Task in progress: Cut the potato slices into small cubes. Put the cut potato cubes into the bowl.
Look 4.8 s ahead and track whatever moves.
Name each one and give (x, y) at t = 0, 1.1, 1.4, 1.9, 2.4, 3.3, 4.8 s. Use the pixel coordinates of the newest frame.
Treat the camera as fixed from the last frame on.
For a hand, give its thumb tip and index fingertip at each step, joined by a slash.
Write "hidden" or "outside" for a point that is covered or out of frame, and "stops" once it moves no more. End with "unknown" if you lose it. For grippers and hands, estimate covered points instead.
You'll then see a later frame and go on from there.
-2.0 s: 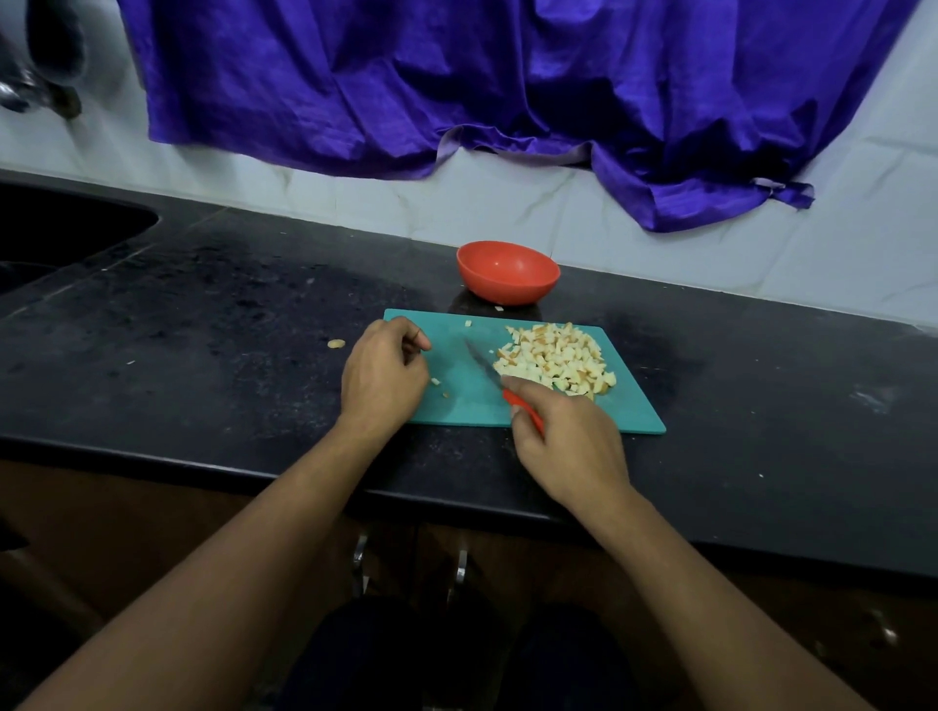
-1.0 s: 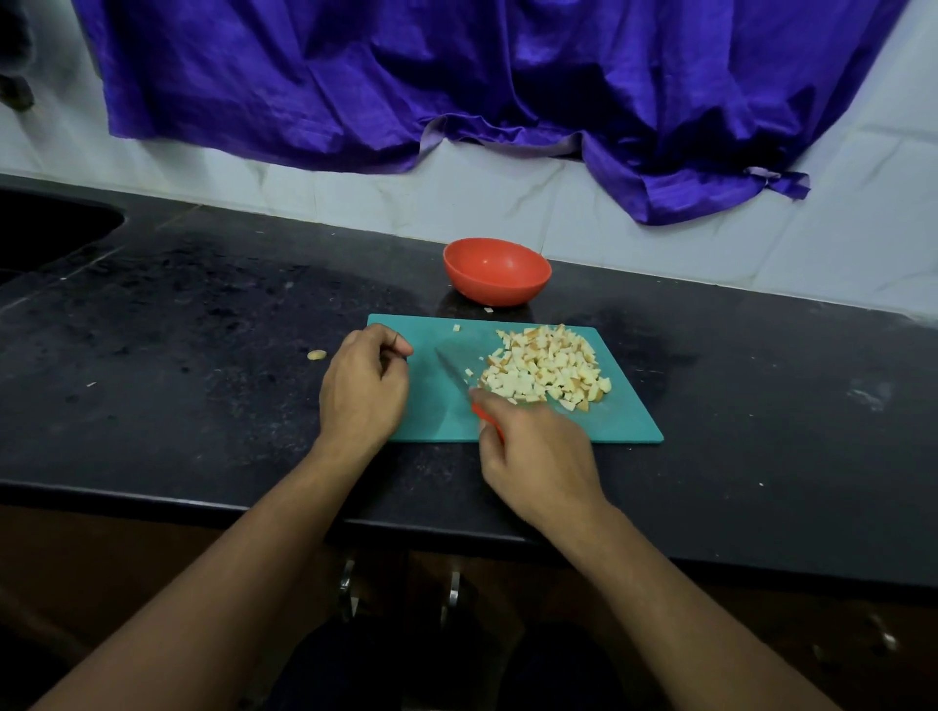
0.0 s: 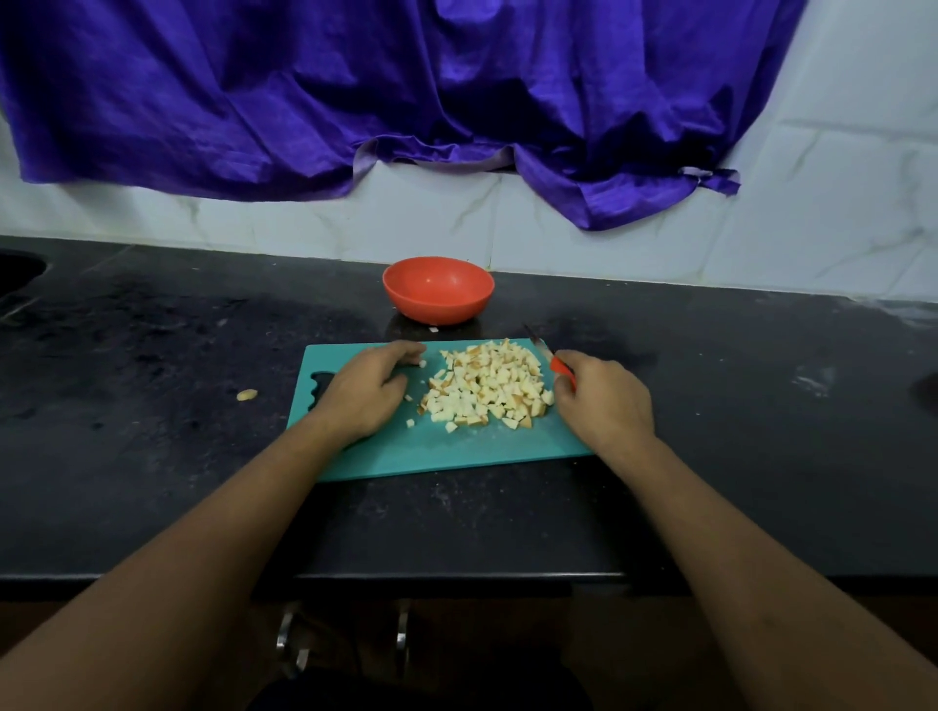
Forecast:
red-handled knife: (554, 361) (540, 372) (526, 375) (509, 371) (517, 369) (617, 379) (608, 427)
left hand: (394, 379)/(418, 347) (477, 336)/(485, 326) (469, 344)/(483, 339) (447, 349)/(461, 356) (463, 352)/(473, 331) (450, 349)/(458, 341) (393, 312)/(400, 284)
right hand: (563, 368)/(558, 359) (552, 379)/(539, 362) (532, 381)/(518, 363) (528, 376)/(508, 354) (535, 371)/(518, 354) (632, 379)/(621, 364) (466, 319)/(480, 316)

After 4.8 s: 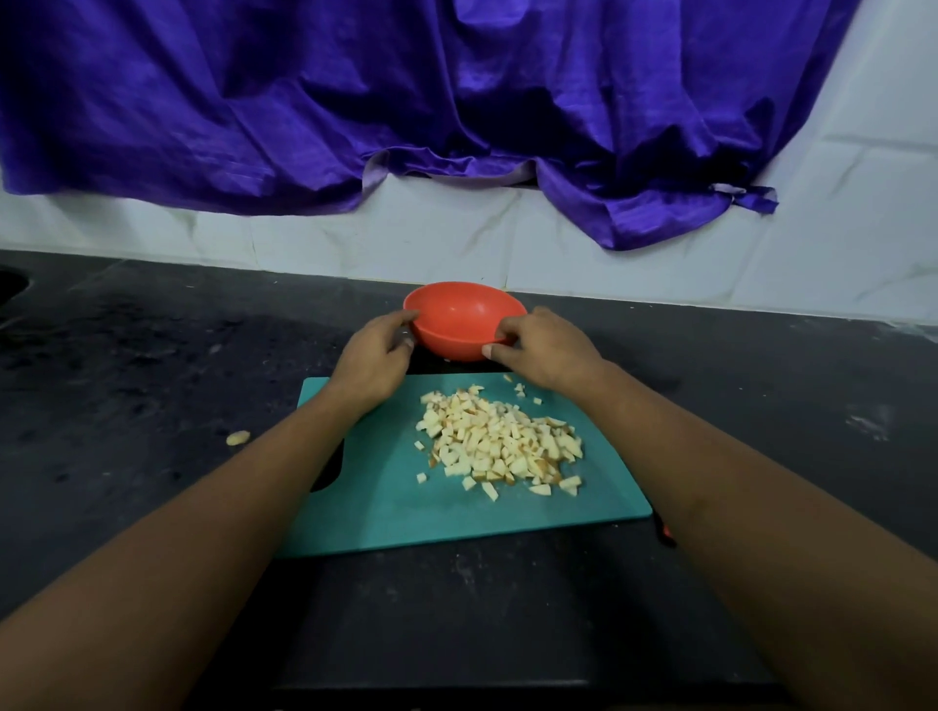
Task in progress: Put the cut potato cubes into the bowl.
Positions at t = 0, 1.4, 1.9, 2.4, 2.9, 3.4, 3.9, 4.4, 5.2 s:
pile of potato cubes: (497, 438) (486, 445) (485, 441) (487, 395) (481, 369) (473, 303) (486, 449) (486, 449) (484, 426)
left hand: (404, 340)/(412, 309) (460, 467)/(461, 397) (462, 463)/(477, 412) (467, 415)/(479, 383) (464, 391)/(469, 361) (452, 301)/(459, 291) (442, 303)/(459, 288) (448, 459)/(441, 389) (467, 468)/(479, 405)
right hand: (485, 349)/(500, 345) (506, 495)/(506, 408) (504, 454)/(478, 400) (510, 420)/(493, 396) (503, 392)/(492, 378) (484, 290)/(478, 294) (506, 268)/(494, 265) (541, 467)/(536, 398) (497, 469)/(488, 416)

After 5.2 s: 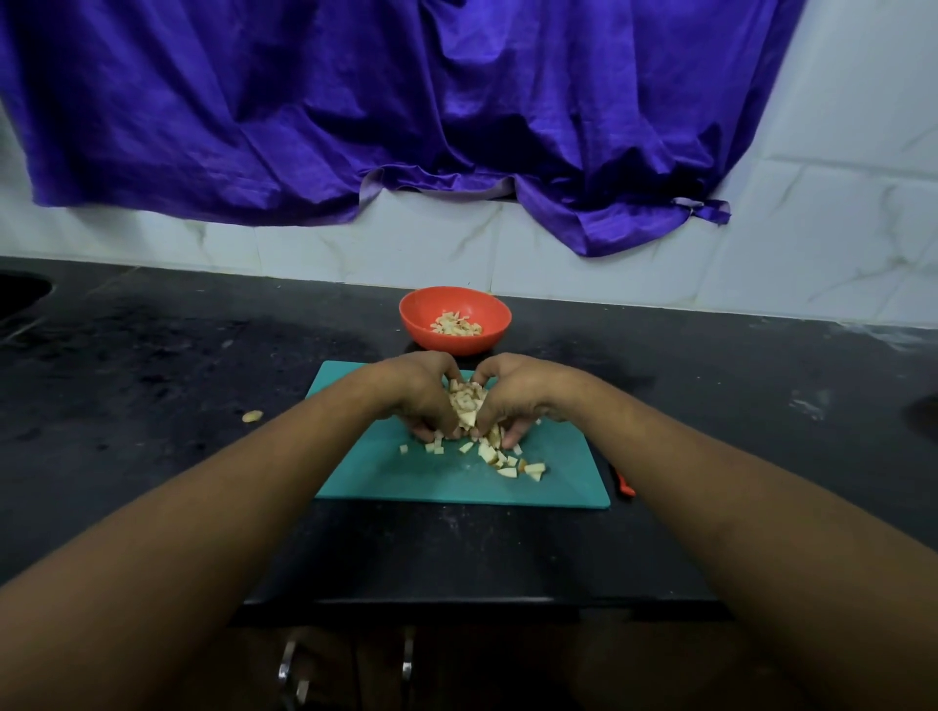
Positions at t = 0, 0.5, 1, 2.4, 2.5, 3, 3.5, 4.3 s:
pile of potato cubes: (467, 405) (469, 375) (482, 373) (501, 345) (500, 322) (454, 302) (466, 427) (466, 420)
left hand: (453, 438)/(464, 387) (453, 402)/(462, 364) (459, 382)/(481, 363) (426, 348)/(438, 340) (423, 353)/(435, 343) (420, 355)/(427, 344) (421, 358)/(429, 348) (453, 489)/(430, 422)
right hand: (479, 439)/(472, 397) (487, 396)/(468, 377) (491, 351)/(457, 369) (514, 339)/(490, 327) (515, 318)/(490, 307) (474, 266)/(450, 276) (459, 273)/(453, 277) (514, 475)/(502, 443)

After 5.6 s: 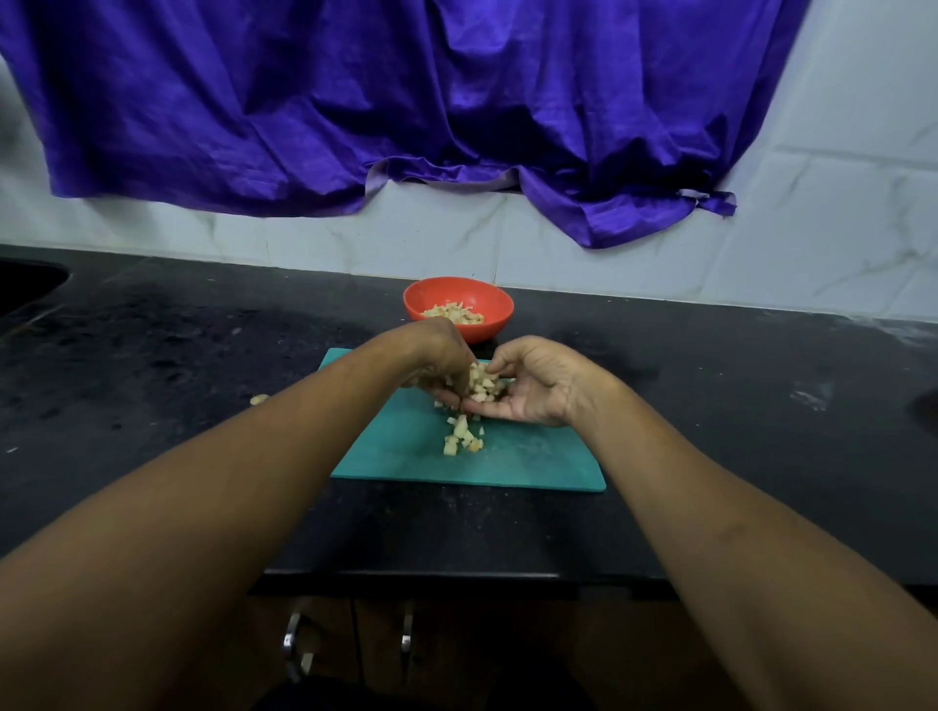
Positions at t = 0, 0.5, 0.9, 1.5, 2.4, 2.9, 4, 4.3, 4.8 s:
pile of potato cubes: (484, 384) (501, 373) (501, 367) (509, 356) (451, 312) (451, 312) (451, 312) (473, 407) (470, 409)
left hand: (459, 397)/(474, 379) (487, 365)/(506, 355) (485, 342)/(523, 348) (461, 334)/(467, 328) (433, 370)/(439, 368) (432, 374)/(440, 369) (418, 373)/(443, 361) (443, 396)/(473, 391) (464, 444)/(450, 398)
right hand: (482, 388)/(471, 379) (515, 362)/(482, 346) (510, 365)/(496, 333) (519, 362)/(497, 336) (472, 252)/(471, 273) (497, 243)/(477, 256) (557, 380)/(539, 386) (503, 383)/(489, 393) (487, 428)/(487, 406)

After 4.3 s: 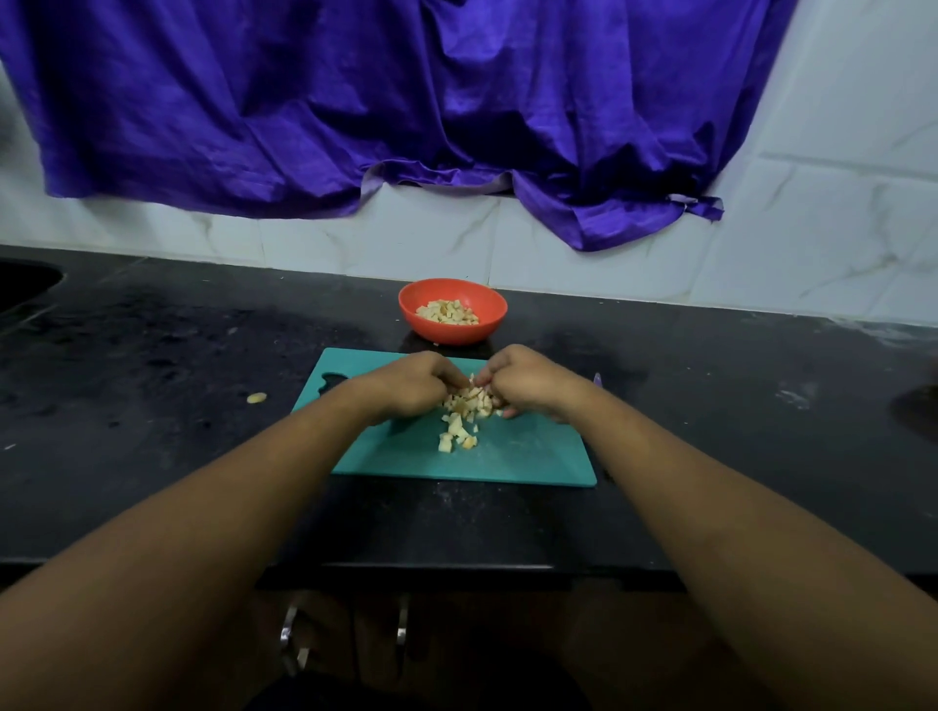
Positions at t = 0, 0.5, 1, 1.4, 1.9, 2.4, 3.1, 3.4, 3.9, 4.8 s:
pile of potato cubes: (467, 406) (464, 408) (466, 398) (464, 398) (463, 403) (471, 388) (489, 376) (492, 367) (497, 294) (446, 312)
left hand: (438, 394)/(467, 390) (458, 441)/(445, 396) (463, 430)/(452, 382) (455, 416)/(454, 382) (446, 423)/(449, 382) (449, 402)/(455, 391) (471, 356)/(501, 359) (456, 327)/(484, 323) (409, 379)/(424, 372) (414, 386)/(426, 371)
right hand: (497, 382)/(483, 391) (481, 425)/(481, 405) (467, 422)/(482, 373) (464, 422)/(473, 377) (480, 426)/(475, 386) (463, 391)/(453, 387) (496, 366)/(468, 338) (504, 360)/(481, 342) (508, 275)/(481, 275) (479, 279)/(471, 287)

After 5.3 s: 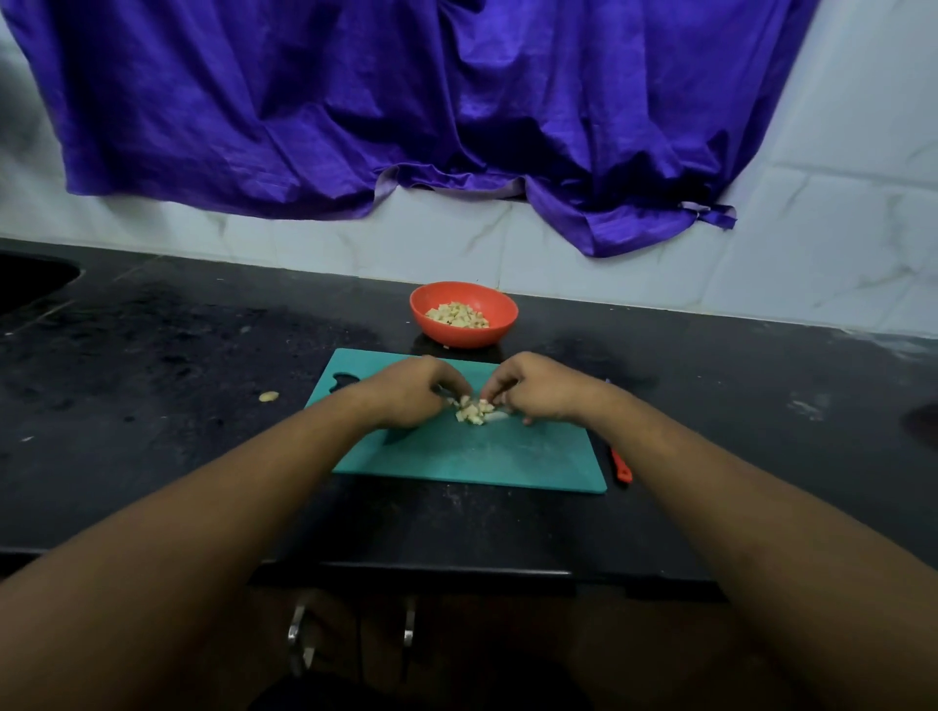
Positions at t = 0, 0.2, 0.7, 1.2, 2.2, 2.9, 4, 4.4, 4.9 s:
pile of potato cubes: (457, 315) (457, 315) (457, 315) (457, 315) (479, 402) (498, 389) (457, 316) stops
left hand: (440, 400)/(469, 390) (460, 425)/(454, 387) (457, 427)/(466, 402) (475, 431)/(464, 396) (467, 420)/(473, 407) (470, 386)/(489, 377) (429, 377)/(439, 372) (432, 378)/(442, 373) (442, 397)/(448, 378)
right hand: (509, 398)/(482, 405) (503, 423)/(505, 399) (519, 404)/(503, 390) (535, 394)/(514, 385) (480, 427)/(476, 405) (499, 381)/(480, 382) (488, 265)/(478, 278) (482, 257)/(470, 274) (490, 376)/(480, 368)

